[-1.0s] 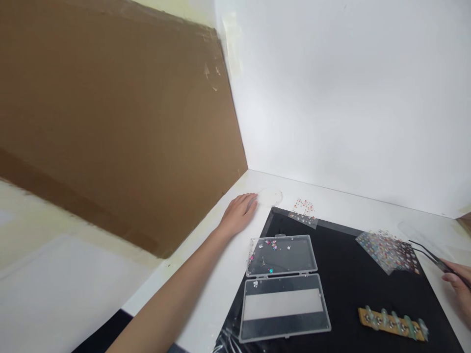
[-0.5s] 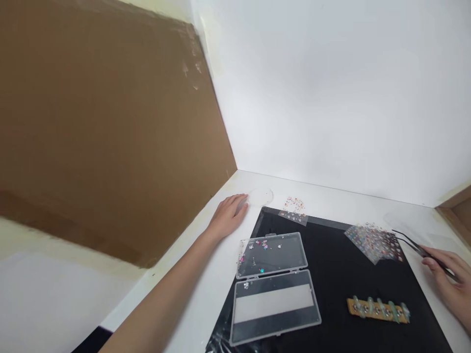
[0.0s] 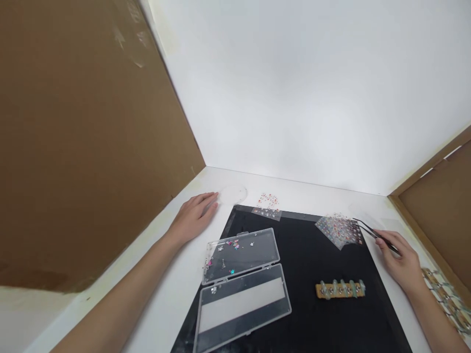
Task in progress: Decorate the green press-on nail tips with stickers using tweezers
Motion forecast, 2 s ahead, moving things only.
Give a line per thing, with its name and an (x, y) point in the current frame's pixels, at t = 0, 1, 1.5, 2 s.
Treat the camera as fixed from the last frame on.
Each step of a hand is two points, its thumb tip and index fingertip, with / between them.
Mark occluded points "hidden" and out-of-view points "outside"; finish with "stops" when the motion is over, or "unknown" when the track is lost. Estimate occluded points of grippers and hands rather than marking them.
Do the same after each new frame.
black curved-tip tweezers: (378, 236) (374, 233) (337, 253) (254, 298)
left hand: (215, 202)/(218, 195) (216, 204)/(219, 195) (218, 206)/(224, 208) (240, 228)/(248, 229)

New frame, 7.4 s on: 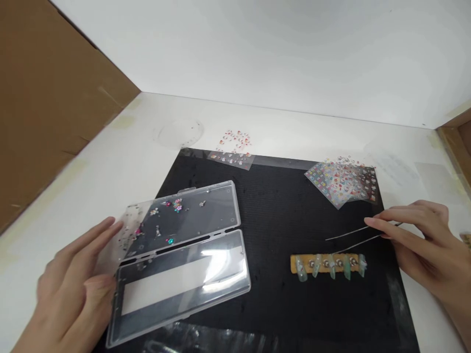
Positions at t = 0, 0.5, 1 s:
black curved-tip tweezers: (370, 232) (368, 242) (375, 248)
right hand: (390, 227)/(371, 218) (397, 232)/(372, 232) (406, 246)/(380, 243)

